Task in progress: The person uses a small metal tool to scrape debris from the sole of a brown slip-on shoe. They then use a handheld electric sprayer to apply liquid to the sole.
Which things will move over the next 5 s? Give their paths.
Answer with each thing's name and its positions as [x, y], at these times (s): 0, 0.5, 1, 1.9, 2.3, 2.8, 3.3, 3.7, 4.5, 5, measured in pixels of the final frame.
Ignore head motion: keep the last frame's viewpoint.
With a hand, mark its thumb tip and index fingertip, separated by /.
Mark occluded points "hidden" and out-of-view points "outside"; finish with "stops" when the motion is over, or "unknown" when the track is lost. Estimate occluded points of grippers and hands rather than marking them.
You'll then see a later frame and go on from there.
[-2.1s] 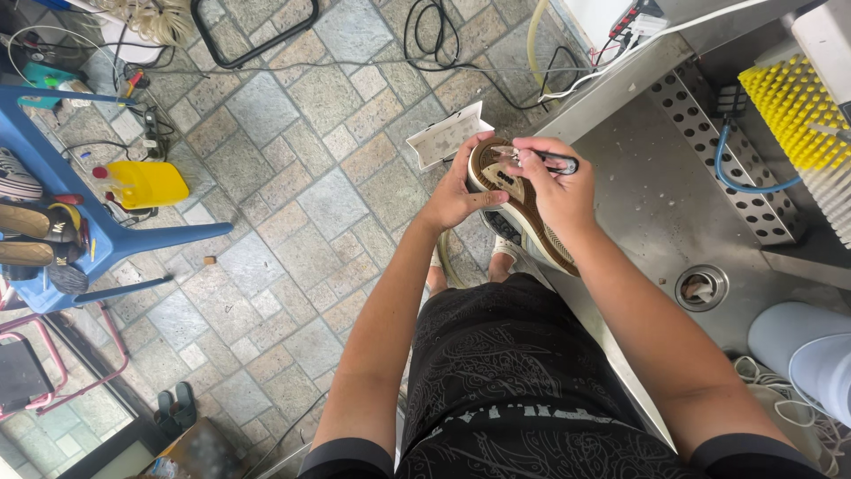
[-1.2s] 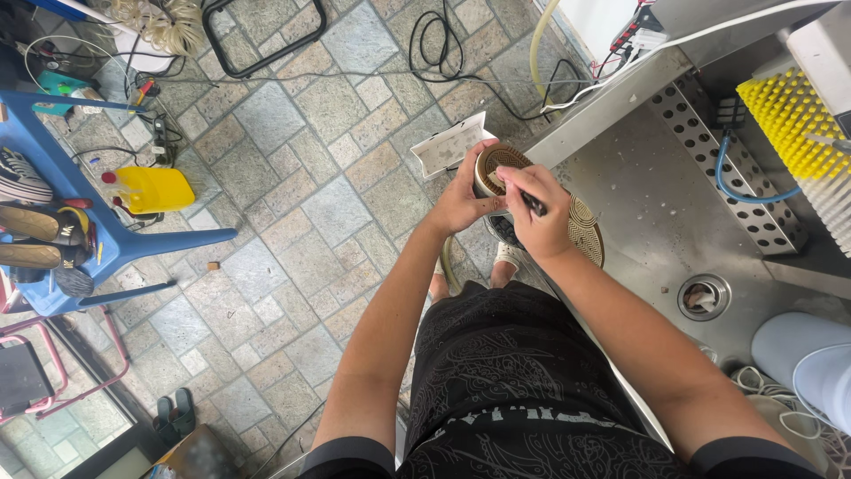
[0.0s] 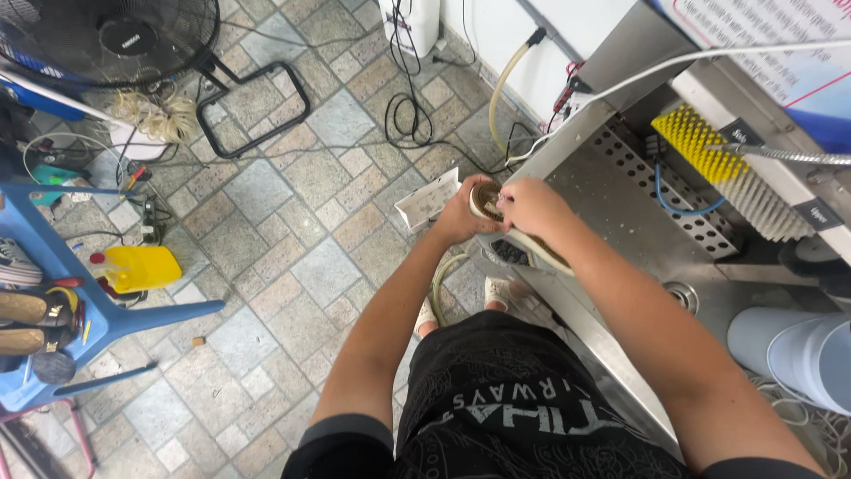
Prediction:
right hand: [499, 201]/[505, 205] [493, 205]/[496, 213] [497, 207]/[496, 211] [492, 207]/[496, 210] [499, 209]/[496, 213] [502, 208]/[496, 211] [495, 204]/[494, 205] [493, 204]/[493, 200] [499, 197]/[498, 203] [496, 186]/[489, 186]

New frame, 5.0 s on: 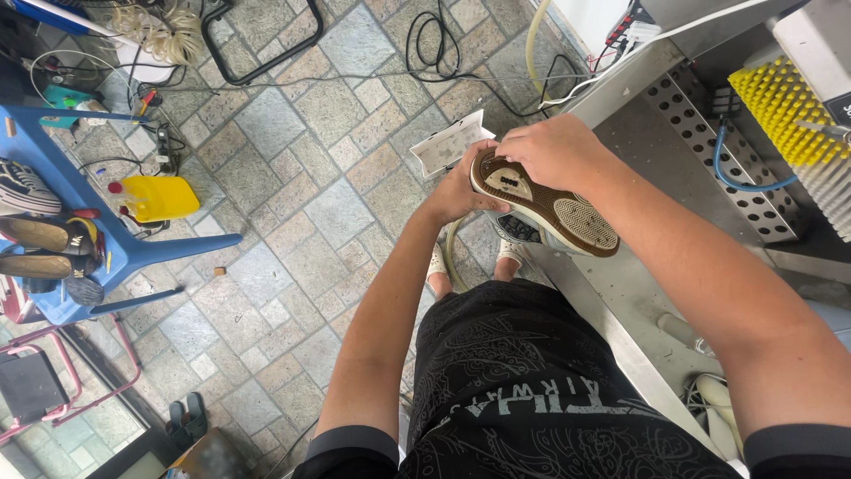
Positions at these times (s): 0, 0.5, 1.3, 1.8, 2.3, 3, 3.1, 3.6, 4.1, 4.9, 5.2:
brown-soled shoe: [543, 202] [540, 201] [536, 201] [533, 188] [530, 196] [548, 201] [556, 203] [552, 212] [533, 129] [531, 148] [518, 141]
small black metal snips: hidden hidden hidden [548, 161] [556, 180] [639, 221] [651, 220] [687, 185] [646, 181] [582, 175] [583, 195]
left hand: [506, 213]/[499, 143] [502, 214]/[498, 146] [502, 213]/[495, 143] [505, 198]/[505, 147] [489, 159]/[481, 158] [475, 174]/[476, 159] [484, 173]/[482, 159] [534, 213]/[535, 203] [518, 137]/[519, 130] [512, 151]/[516, 151] [504, 146]/[508, 146]
right hand: [512, 157]/[504, 156] [509, 158]/[498, 153] [496, 161]/[491, 153] [531, 162]/[544, 151] [537, 179]/[548, 170] [606, 212]/[608, 211] [612, 210]/[621, 200] [667, 173]/[695, 159] outside [567, 195]/[566, 183] [554, 211]/[560, 197]

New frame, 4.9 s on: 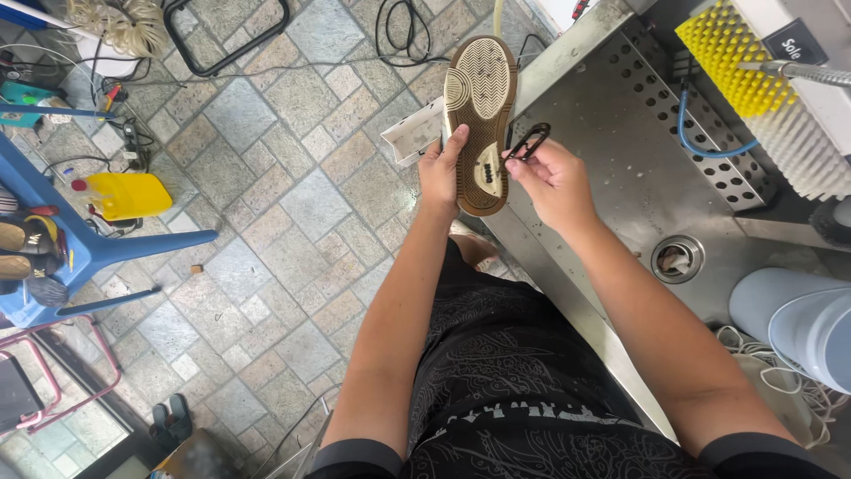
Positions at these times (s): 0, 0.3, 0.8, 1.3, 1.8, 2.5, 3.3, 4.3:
small black metal snips: [527, 144] [531, 163] [526, 162] [528, 159] [513, 157] [511, 162] [513, 150] [534, 172]
right hand: [514, 165]/[512, 153] [505, 182]/[508, 168] [506, 179]/[512, 169] [506, 180]/[509, 169] [502, 183]/[503, 171] [499, 181]/[496, 174] [500, 175]/[497, 165] [506, 186]/[516, 178]

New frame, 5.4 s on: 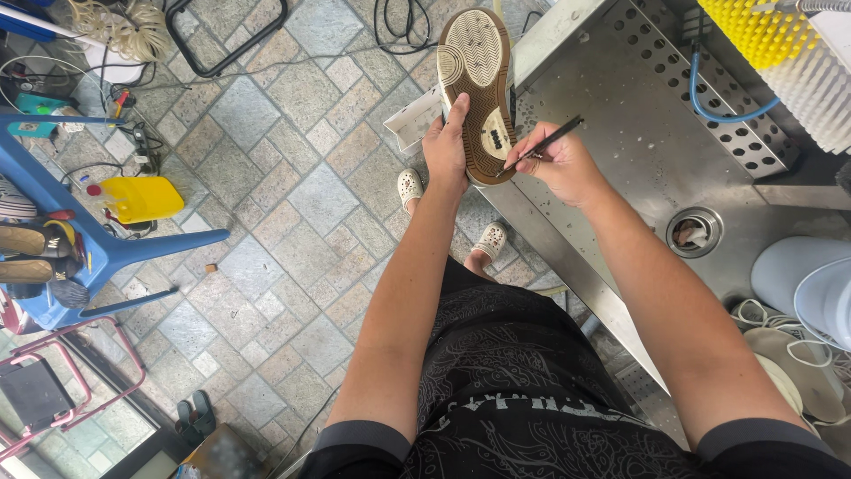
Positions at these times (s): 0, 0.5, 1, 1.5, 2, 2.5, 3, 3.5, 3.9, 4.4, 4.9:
small black metal snips: [543, 144] [541, 130] [529, 133] [523, 133] [523, 129] [513, 130] [521, 121] [518, 131] [529, 120] [547, 131] [540, 126]
left hand: [460, 99]/[466, 106] [459, 99]/[465, 106] [458, 100]/[466, 106] [459, 99]/[465, 106] [457, 100]/[464, 108] [457, 101]/[464, 109] [457, 101]/[464, 105] [459, 100]/[465, 104] [459, 102]/[466, 108] [462, 105]/[445, 111] [507, 149]/[500, 137]
right hand: [518, 164]/[530, 155] [520, 158]/[527, 143] [506, 153]/[518, 144] [505, 152]/[517, 144] [510, 152]/[513, 146] [503, 155]/[499, 144] [507, 152]/[504, 140] [500, 157]/[499, 150] [510, 149]/[511, 139] [524, 141]/[530, 135] [522, 134]/[520, 132]

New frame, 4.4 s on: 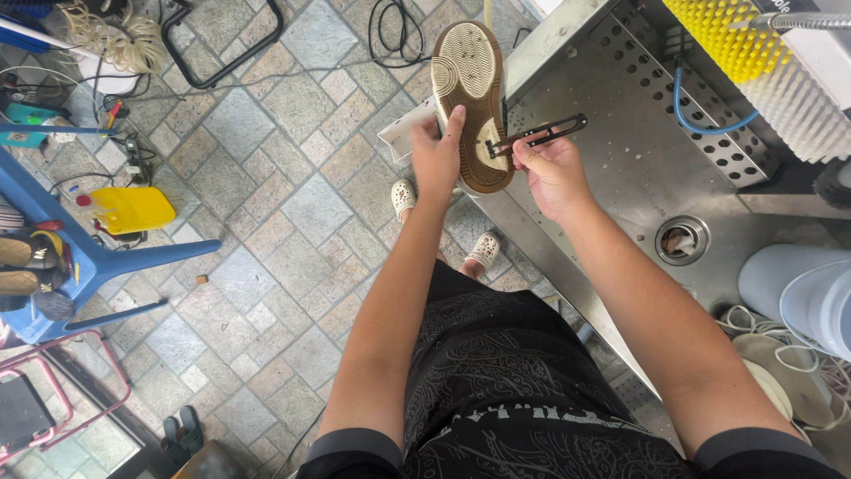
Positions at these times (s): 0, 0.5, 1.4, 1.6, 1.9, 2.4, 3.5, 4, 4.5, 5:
small black metal snips: [540, 134] [533, 130] [522, 128] [518, 128] [513, 126] [519, 123] [515, 141] [512, 129] [512, 133] [518, 124]
left hand: [455, 109]/[439, 114] [501, 153]/[493, 141] [485, 197]/[455, 171] [493, 197]/[464, 167] [500, 193]/[471, 161] [503, 194]/[481, 145] [507, 201]/[485, 130] stops
right hand: [517, 145]/[523, 139] [516, 138]/[513, 136] [501, 155]/[512, 146] [498, 156]/[509, 144] [502, 154]/[499, 140] [504, 152]/[508, 141] [501, 163]/[501, 153] [499, 157]/[499, 146] [499, 158]/[495, 144] [504, 152]/[502, 143]

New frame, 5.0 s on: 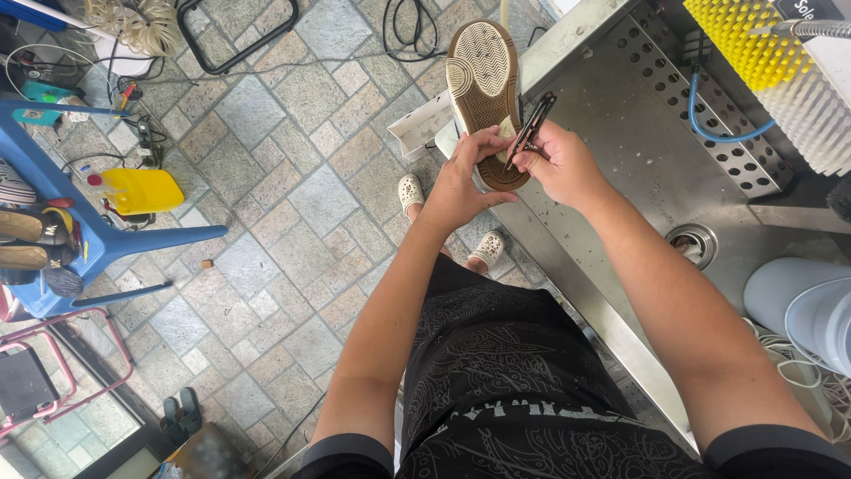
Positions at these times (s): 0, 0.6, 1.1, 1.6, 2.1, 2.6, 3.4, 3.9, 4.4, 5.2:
small black metal snips: [531, 128] [537, 134] [541, 144] [540, 137] [547, 137] [540, 139] [523, 149] [533, 144] [528, 142] [576, 137]
left hand: [515, 202]/[498, 134] [518, 203]/[502, 139] [519, 204]/[510, 143] [520, 205]/[509, 145] [520, 203]/[511, 144] [522, 204]/[512, 142] [518, 204]/[505, 148] [517, 204]/[505, 146] [520, 204]/[505, 145] [517, 199]/[499, 190]
right hand: [515, 155]/[513, 146] [520, 158]/[523, 151] [521, 157]/[530, 155] [523, 158]/[525, 152] [524, 158]/[529, 154] [522, 161]/[522, 152] [517, 170]/[514, 170] [517, 166]/[515, 160] [516, 166]/[514, 160] [554, 150]/[555, 147]

